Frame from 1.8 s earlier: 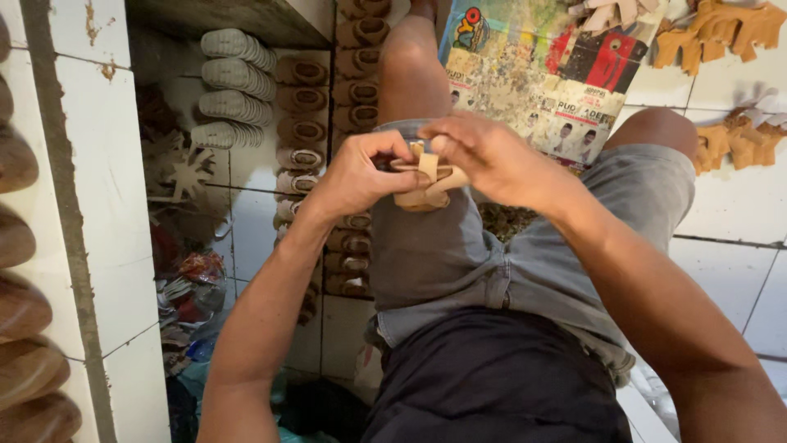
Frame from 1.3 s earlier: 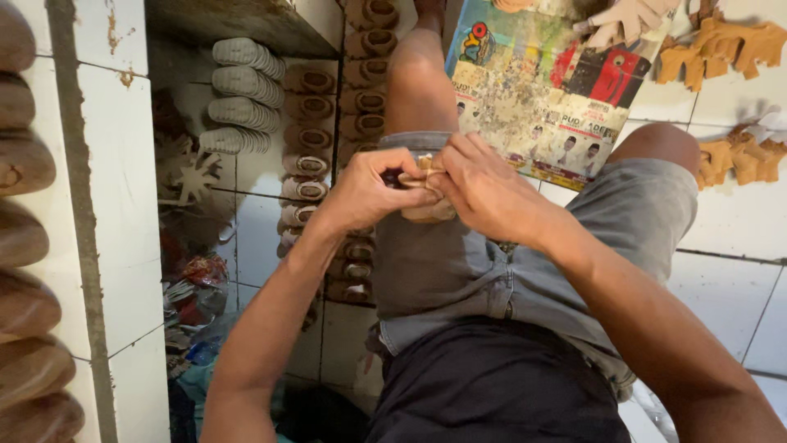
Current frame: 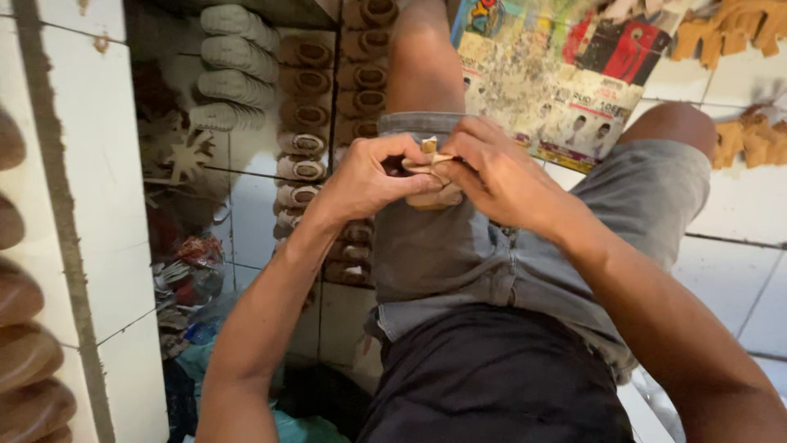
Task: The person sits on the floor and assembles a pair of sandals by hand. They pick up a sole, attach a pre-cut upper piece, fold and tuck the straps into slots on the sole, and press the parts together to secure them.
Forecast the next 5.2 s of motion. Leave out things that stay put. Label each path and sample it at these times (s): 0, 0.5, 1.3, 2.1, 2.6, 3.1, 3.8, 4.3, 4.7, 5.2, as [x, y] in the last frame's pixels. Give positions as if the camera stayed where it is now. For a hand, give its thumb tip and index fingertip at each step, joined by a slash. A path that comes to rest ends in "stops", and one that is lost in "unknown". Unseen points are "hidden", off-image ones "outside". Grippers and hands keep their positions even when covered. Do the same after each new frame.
small beige sandal on a wooden last: [432, 182] [447, 201] [457, 218] [490, 173] [513, 166] [505, 202] [453, 167] [457, 182] [452, 190] [567, 112]
left hand: [429, 182]/[420, 171] [432, 227]/[428, 190] [430, 245]/[423, 228] [423, 217]/[474, 216] [457, 202]/[520, 206] [457, 198]/[522, 210] [435, 195]/[425, 182] [432, 207]/[431, 188] [436, 210]/[427, 198] [539, 192]/[509, 140]
right hand: [441, 173]/[447, 161] [440, 226]/[455, 142] [450, 198]/[443, 186] [481, 116]/[469, 116] [510, 107]/[490, 124] [499, 148]/[554, 139] [456, 155]/[445, 125] [454, 163]/[444, 152] [482, 188]/[473, 175] [567, 164]/[550, 116]

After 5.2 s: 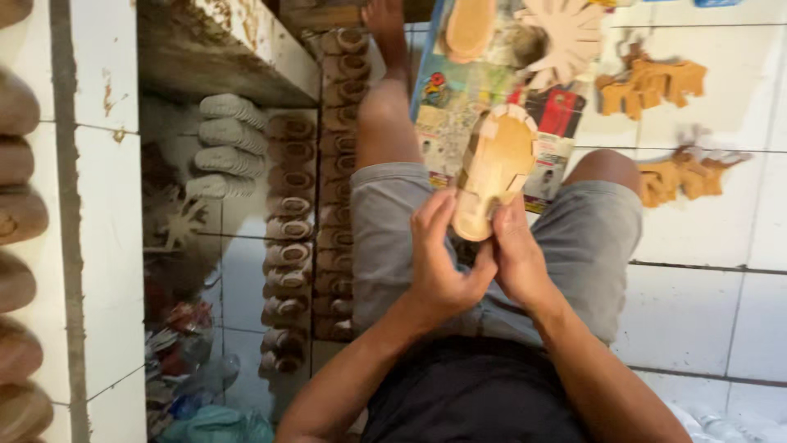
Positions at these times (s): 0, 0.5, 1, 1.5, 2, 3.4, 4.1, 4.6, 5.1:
small beige sandal on a wooden last: [494, 170] [493, 196] [482, 216] [481, 256] [471, 288] [465, 221] [464, 222] [456, 227] [442, 237]
left hand: [481, 235]/[446, 195] [477, 240]/[459, 173] [469, 242]/[460, 189] [467, 259]/[470, 230] [456, 269]/[467, 249] [418, 193]/[476, 176] [423, 189]/[481, 179] [413, 198]/[463, 179] [395, 215]/[448, 204]
right hand: [502, 210]/[489, 173] [504, 233]/[494, 188] [501, 245]/[505, 188] [508, 253]/[482, 232] [496, 264]/[481, 247] [533, 272]/[544, 250] [506, 266]/[499, 262] [480, 271]/[465, 253] [513, 224]/[507, 216]

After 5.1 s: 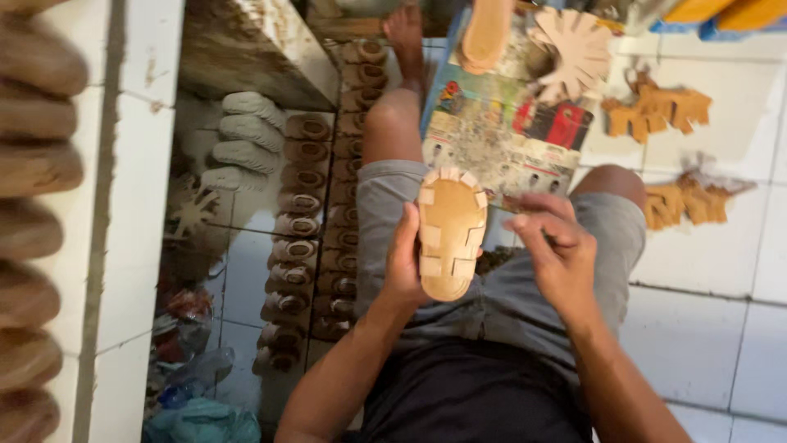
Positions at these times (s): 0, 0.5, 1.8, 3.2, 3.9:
small beige sandal on a wooden last: [450, 233] [479, 272] [469, 277] [311, 371] [317, 334]
left hand: [406, 208]/[457, 202] [452, 256]/[478, 232] [418, 227]/[470, 212] [299, 369]/[298, 384] [286, 333]/[282, 354]
right hand: [519, 225]/[513, 217] [534, 235]/[501, 213] [514, 326]/[508, 304] [525, 227]/[523, 237] [535, 214]/[551, 223]

